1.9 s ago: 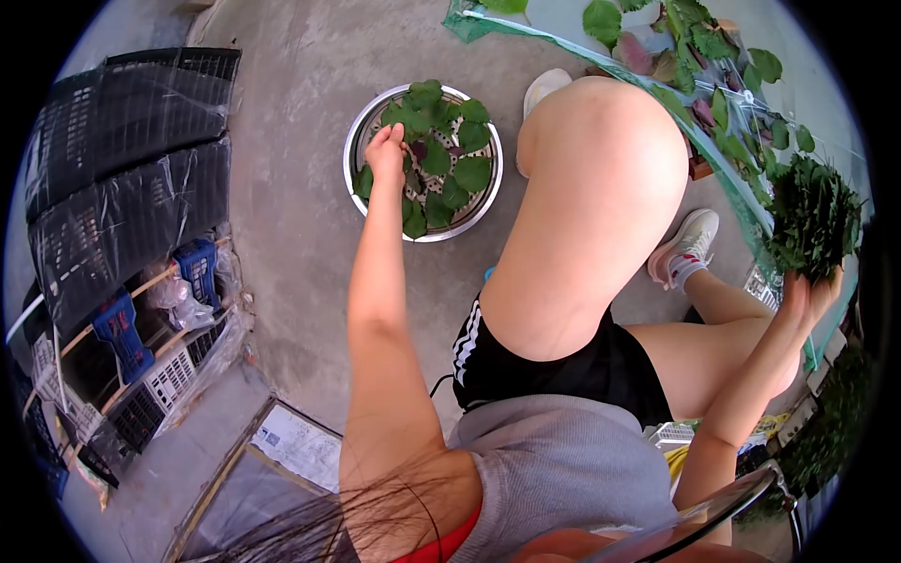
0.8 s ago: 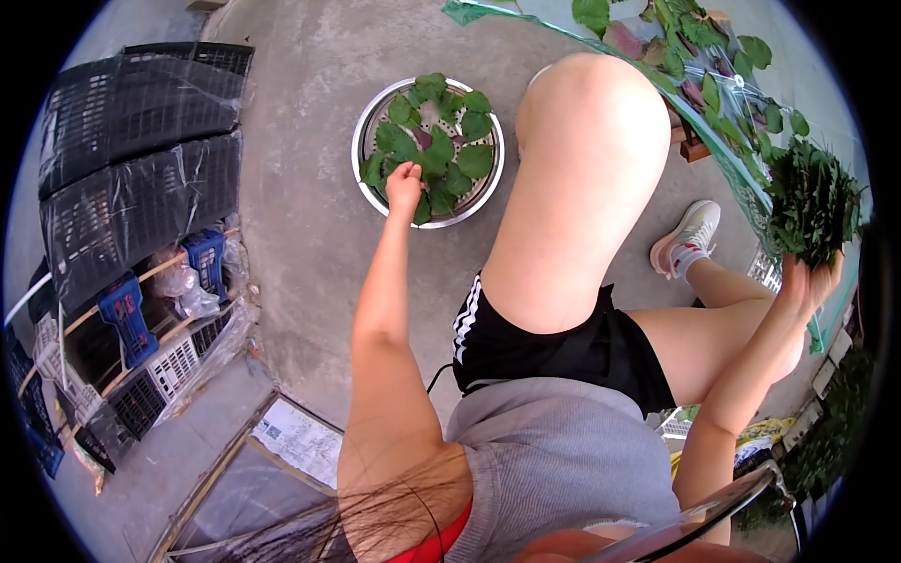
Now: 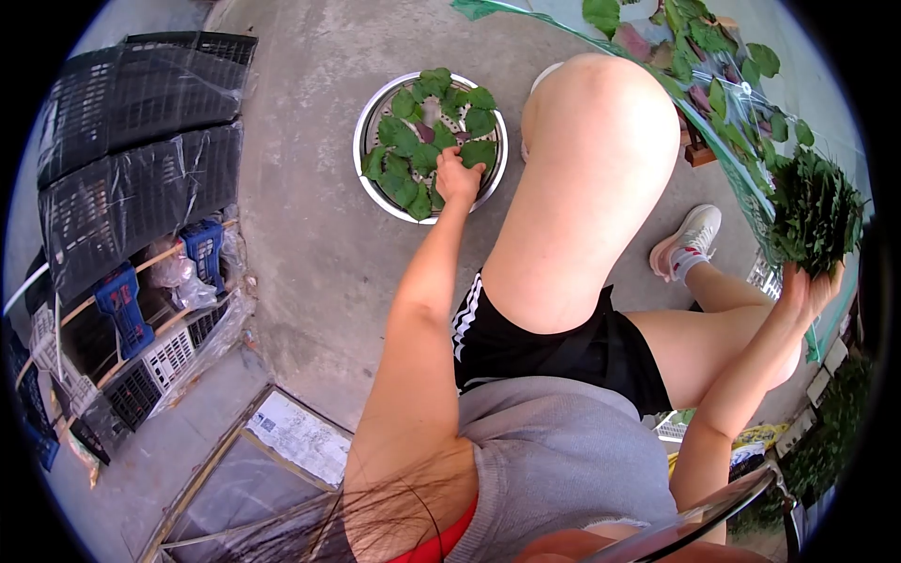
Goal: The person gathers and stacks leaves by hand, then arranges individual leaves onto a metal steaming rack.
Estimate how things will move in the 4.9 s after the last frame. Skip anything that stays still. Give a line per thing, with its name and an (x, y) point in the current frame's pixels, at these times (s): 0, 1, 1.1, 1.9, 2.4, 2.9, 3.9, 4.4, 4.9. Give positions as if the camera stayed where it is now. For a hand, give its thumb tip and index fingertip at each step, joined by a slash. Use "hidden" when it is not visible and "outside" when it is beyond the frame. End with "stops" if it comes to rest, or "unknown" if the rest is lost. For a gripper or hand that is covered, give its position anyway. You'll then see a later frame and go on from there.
small bunch of green leaves: (427, 159) (399, 179) (397, 174) (394, 182) (377, 162) (367, 155) (367, 171) (385, 142) (401, 163)
left hand: (480, 168)/(458, 152) (412, 195)/(390, 193) (408, 193)/(392, 192) (410, 201)/(401, 200) (370, 175)/(365, 173) (368, 166)/(363, 165) (368, 179)/(361, 177) (389, 143)/(380, 140) (411, 166)/(403, 164)

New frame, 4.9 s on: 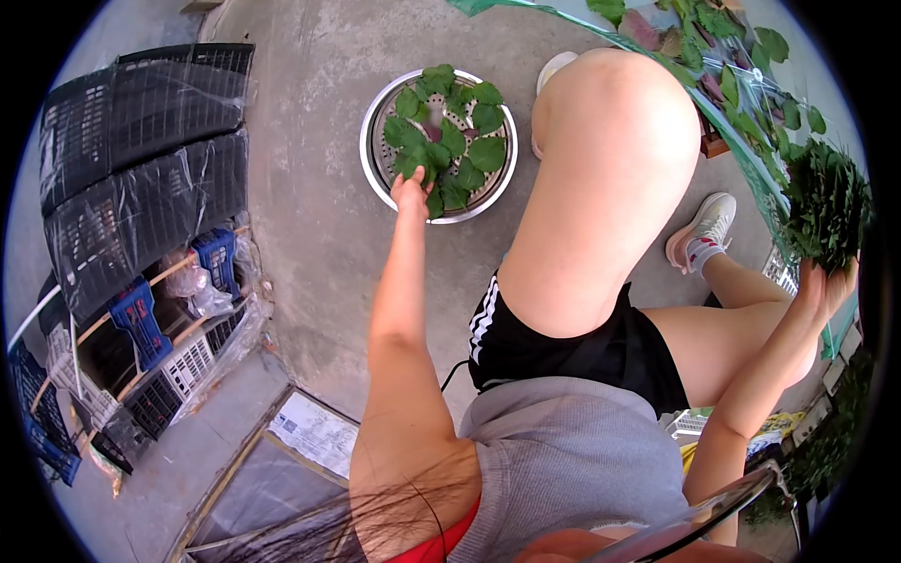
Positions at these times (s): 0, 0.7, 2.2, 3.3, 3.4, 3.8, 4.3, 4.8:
small bunch of green leaves: (410, 163) (381, 180) (398, 166) (383, 190) (386, 191) (402, 191) (397, 171) (432, 98)
left hand: (420, 166)/(412, 164) (379, 173)/(377, 172) (409, 166)/(388, 164) (366, 183)/(371, 182) (371, 185)/(373, 184) (402, 190)/(384, 183) (394, 171)/(380, 168) (420, 101)/(410, 93)

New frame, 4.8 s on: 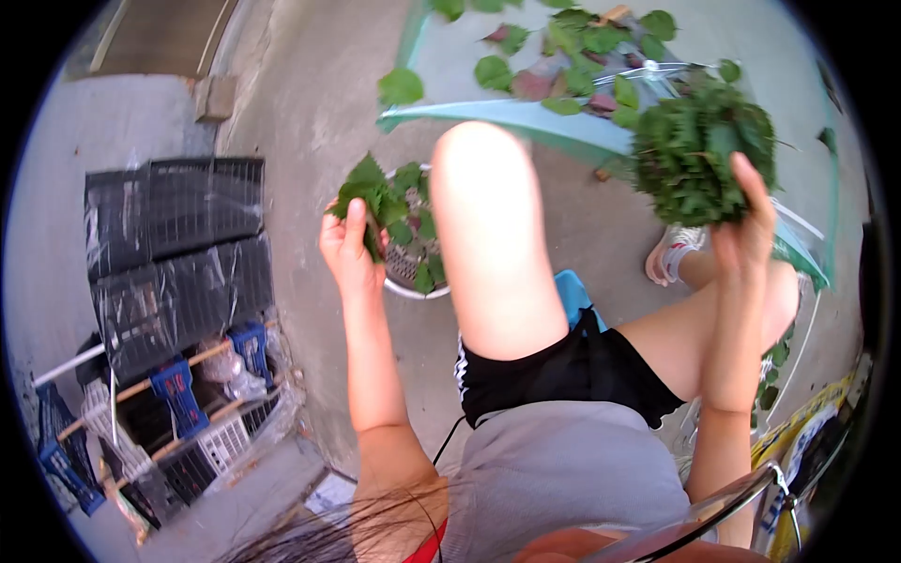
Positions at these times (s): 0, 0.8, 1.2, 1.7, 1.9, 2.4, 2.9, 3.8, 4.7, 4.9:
large stack of green and purple leaves: (701, 155) (748, 186) (762, 185) (747, 183) (748, 189) (746, 185) (760, 190) (758, 189) (749, 198) (748, 198)
small bunch of green leaves: (366, 197) (698, 183) (707, 191) (686, 200) (714, 195) (706, 230) (716, 207) hidden hidden hidden
left hand: (357, 201)/(354, 196) (707, 170)/(696, 148) (717, 174)/(708, 143) (684, 142)/(669, 122) (712, 136)/(695, 104) (699, 167)/(706, 151) (717, 174)/(734, 154) (721, 184)/(742, 173) (701, 179)/(714, 171) (698, 180)/(708, 169)
right hand: (736, 161)/(721, 141) (739, 200)/(737, 162) (757, 199)/(750, 156) (754, 191)/(746, 151) (755, 194)/(744, 152) (752, 195)/(742, 158) (761, 218)/(750, 170) (742, 216)/(741, 168) (740, 227)/(738, 174) (740, 224)/(737, 170)

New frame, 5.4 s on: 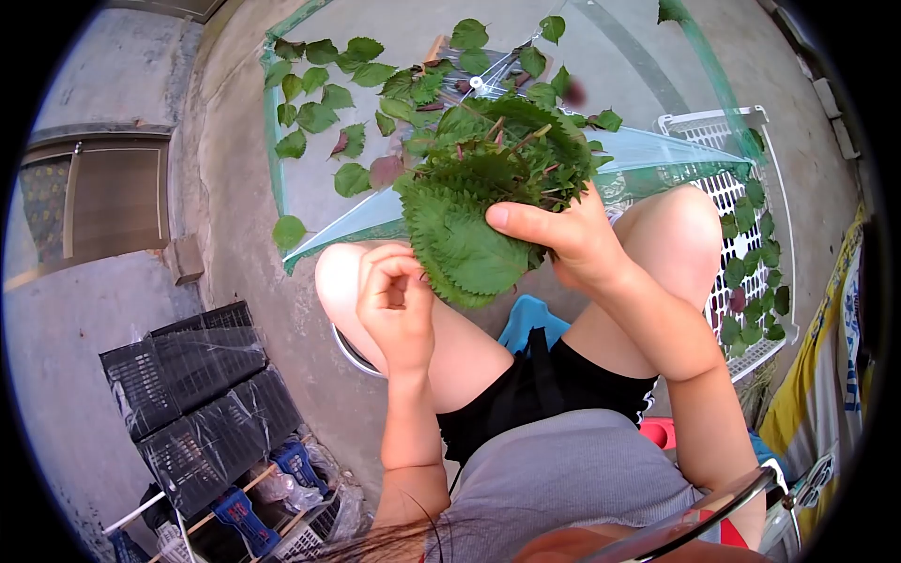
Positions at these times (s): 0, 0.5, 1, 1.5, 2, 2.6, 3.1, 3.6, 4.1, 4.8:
large stack of green and purple leaves: (496, 190) (489, 193) (492, 193) (481, 207) (483, 218) (476, 221) (486, 204) (482, 205) (479, 217) (489, 212)
left hand: (426, 267)/(420, 260) (482, 277)/(477, 256) (488, 274)/(476, 253) (393, 281)/(376, 266) (414, 232)/(411, 222) (412, 281)/(406, 302) (454, 333)/(443, 320) (425, 319)/(410, 310) (431, 273)/(385, 227) (488, 300)/(470, 307)
right hand: (497, 214)/(485, 158) (490, 220)/(481, 163) (490, 232)/(481, 169) (479, 250)/(473, 173) (479, 248)/(470, 184) (481, 250)/(465, 182) (487, 233)/(469, 175) (488, 229)/(461, 173) (482, 264)/(472, 181) (516, 277)/(490, 191)

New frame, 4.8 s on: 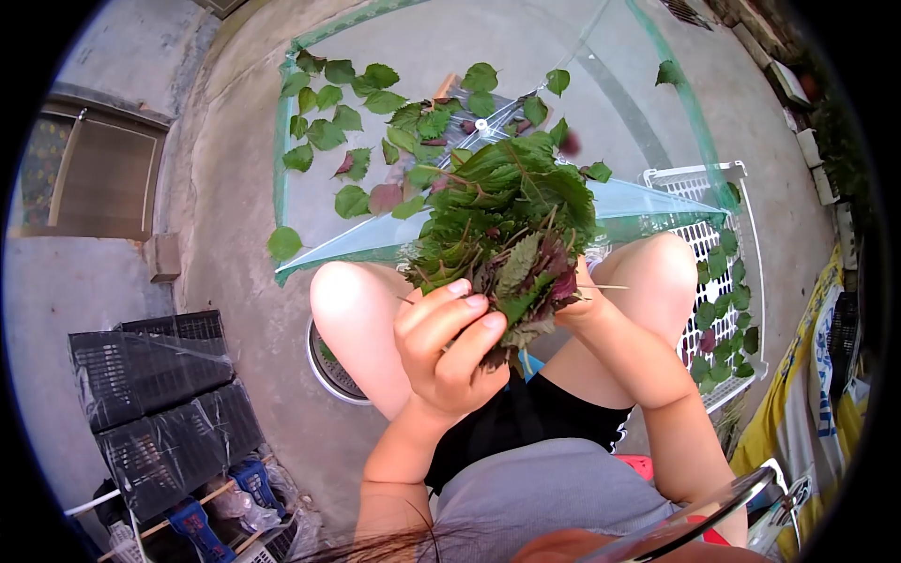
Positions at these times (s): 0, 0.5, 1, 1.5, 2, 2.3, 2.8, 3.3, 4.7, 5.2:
large stack of green and purple leaves: (504, 242) (509, 252) (511, 252) (518, 254) (530, 268) (534, 284) (537, 283) (540, 281) hidden hidden
left hand: (498, 319)/(493, 319) (513, 334)/(515, 341) (515, 332)/(513, 338) (513, 362)/(502, 357) (412, 317)/(418, 300) (436, 317)/(436, 304) (443, 321)/(449, 310) (446, 318)/(448, 311) (412, 324)/(414, 308) (443, 318)/(442, 318)
right hand: (519, 302)/(499, 225) (516, 317)/(500, 233) (530, 325)/(512, 223) (554, 301)/(509, 220) (552, 271)/(495, 246) (532, 341)/(499, 281) (522, 339)/(494, 301) (534, 340)/(512, 283) unknown

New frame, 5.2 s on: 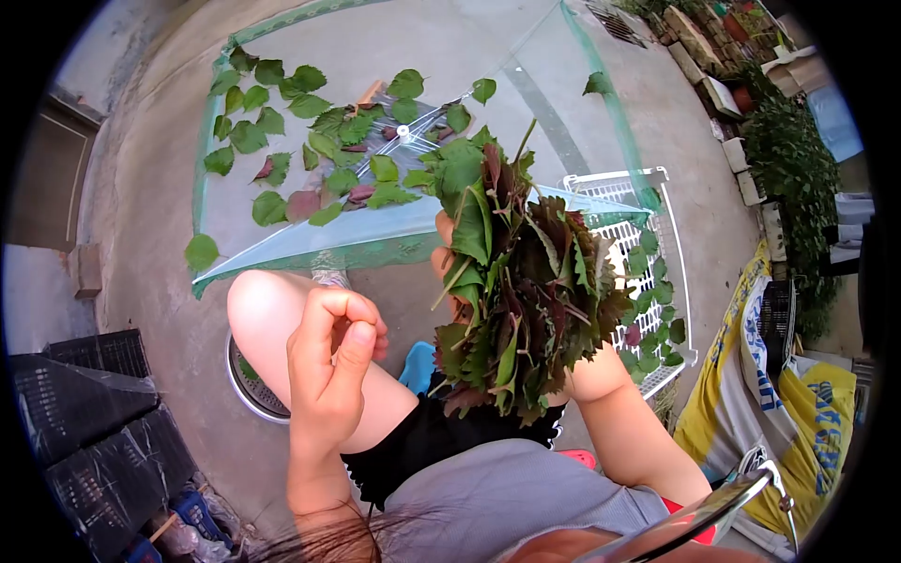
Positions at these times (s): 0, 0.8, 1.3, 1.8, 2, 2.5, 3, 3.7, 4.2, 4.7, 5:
left hand: (369, 320)/(368, 321) (398, 328)/(389, 332) (395, 326)/(390, 330) (394, 323)/(388, 328) (374, 320)/(371, 307) (381, 333)/(377, 311) (365, 329)/(369, 320) (333, 321)/(324, 310) (341, 314)/(340, 298) (350, 315)/(346, 295) (358, 306)/(362, 296)

